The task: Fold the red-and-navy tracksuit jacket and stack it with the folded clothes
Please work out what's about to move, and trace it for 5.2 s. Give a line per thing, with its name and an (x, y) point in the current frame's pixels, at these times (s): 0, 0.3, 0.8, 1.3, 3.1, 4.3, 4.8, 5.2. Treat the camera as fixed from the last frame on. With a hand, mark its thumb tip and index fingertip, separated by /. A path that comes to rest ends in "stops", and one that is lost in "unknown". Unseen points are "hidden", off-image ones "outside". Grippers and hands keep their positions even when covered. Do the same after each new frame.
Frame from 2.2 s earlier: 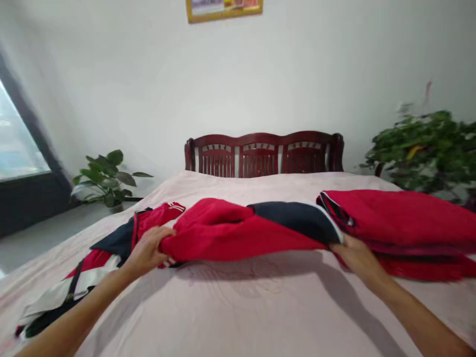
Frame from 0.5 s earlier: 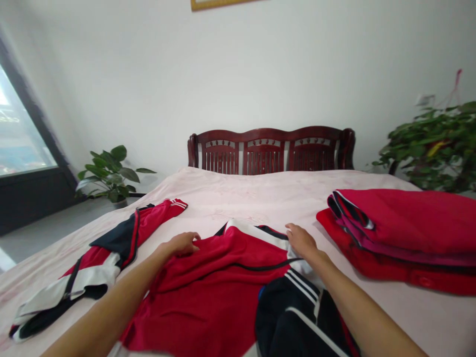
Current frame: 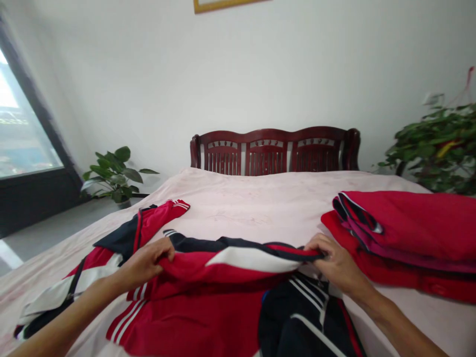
red-and-navy tracksuit jacket: (234, 297) (234, 312) (237, 296) (234, 291) (233, 317) (236, 292) (243, 290) (241, 299)
left hand: (162, 262)/(169, 261) (185, 257)/(194, 240) (192, 187)/(191, 179) (183, 261)/(178, 242) unknown
right hand: (312, 258)/(303, 255) (312, 299)/(298, 289) (300, 247)/(300, 248) unknown

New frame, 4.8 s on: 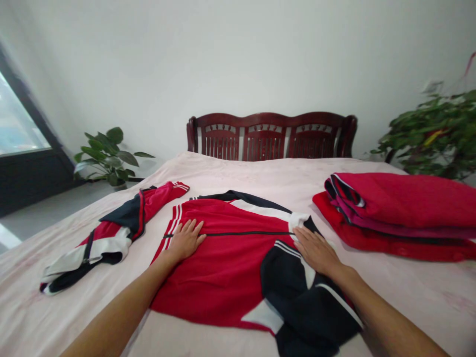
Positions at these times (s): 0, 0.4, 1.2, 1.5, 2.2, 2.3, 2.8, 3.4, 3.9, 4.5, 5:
red-and-navy tracksuit jacket: (242, 258) (241, 263) (242, 266) (244, 268) (238, 246) stops
right hand: (298, 243)/(293, 231) (330, 272)/(318, 271) (321, 334)/(296, 311) (325, 307)/(317, 307) (304, 245)/(303, 246) (304, 246)/(303, 246) (318, 246)/(311, 239) (312, 246)/(308, 244) (303, 253)/(302, 256) (302, 267)/(299, 254) (312, 270)/(302, 262)

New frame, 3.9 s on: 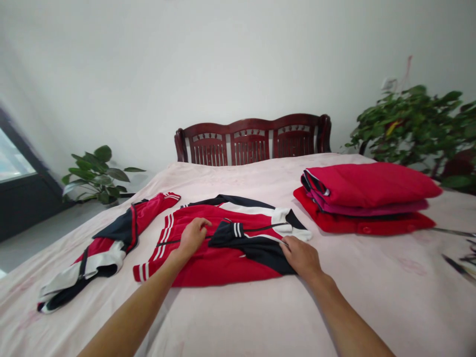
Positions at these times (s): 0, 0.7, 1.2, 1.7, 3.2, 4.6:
left hand: (205, 230)/(213, 228) (194, 212)/(198, 208) (155, 268)/(147, 264) unknown
right hand: (283, 242)/(283, 245) (283, 255)/(281, 244) (292, 256)/(283, 251) (286, 248)/(285, 257) (305, 241)/(302, 239) (305, 240)/(301, 239)

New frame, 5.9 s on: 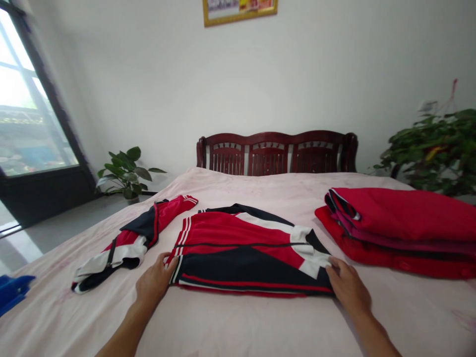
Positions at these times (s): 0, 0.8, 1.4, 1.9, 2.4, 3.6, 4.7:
red-and-navy tracksuit jacket: (248, 255) (245, 254) (241, 257) (245, 270) (240, 267) (242, 261) (242, 264)
left hand: (175, 255)/(170, 256) (178, 255)/(171, 255) (171, 260)/(164, 259) (164, 268)/(159, 254) (204, 301)/(211, 272) (224, 229)/(227, 224) (236, 231)/(234, 237)

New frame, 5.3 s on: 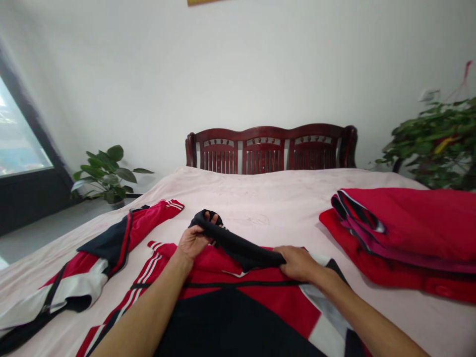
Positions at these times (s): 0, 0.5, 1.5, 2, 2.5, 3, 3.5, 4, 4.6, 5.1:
red-and-navy tracksuit jacket: (238, 297) (234, 299) (231, 297) (235, 302) (236, 311) (239, 312) (233, 312) (231, 318) (241, 313) (245, 316)
left hand: (206, 231)/(212, 216) (167, 227)/(168, 221) (170, 238)/(168, 236) (168, 242)/(160, 247) (155, 252)/(148, 256) (191, 282)/(196, 280) (247, 276)/(248, 278) (265, 325)/(277, 309) (188, 283)/(195, 262) (125, 311)/(130, 304)
right hand: (285, 267)/(271, 259) (286, 263)/(278, 257) (282, 244)/(288, 251) (252, 269)/(253, 265) (268, 283)/(262, 285) (286, 243)/(282, 239) (277, 237)/(278, 242) (287, 242)/(285, 241) (258, 279)/(263, 259) (240, 314)/(243, 283)

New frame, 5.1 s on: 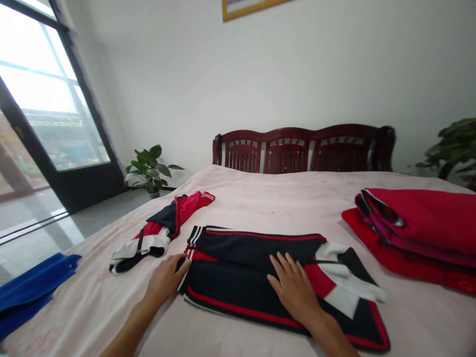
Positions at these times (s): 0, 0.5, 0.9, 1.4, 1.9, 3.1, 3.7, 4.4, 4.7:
red-and-navy tracksuit jacket: (271, 278) (268, 277) (260, 277) (259, 273) (255, 273) (261, 276) (261, 275) (265, 276) (265, 277)
left hand: (188, 260)/(187, 259) (190, 253)/(193, 253) (205, 250)/(212, 241) (219, 256)/(219, 241) unknown
right hand: (268, 275)/(269, 257) (268, 275)/(271, 258) (269, 275)/(271, 257) (276, 271)/(278, 256) (281, 267)/(285, 254) (284, 267)/(291, 254) stops

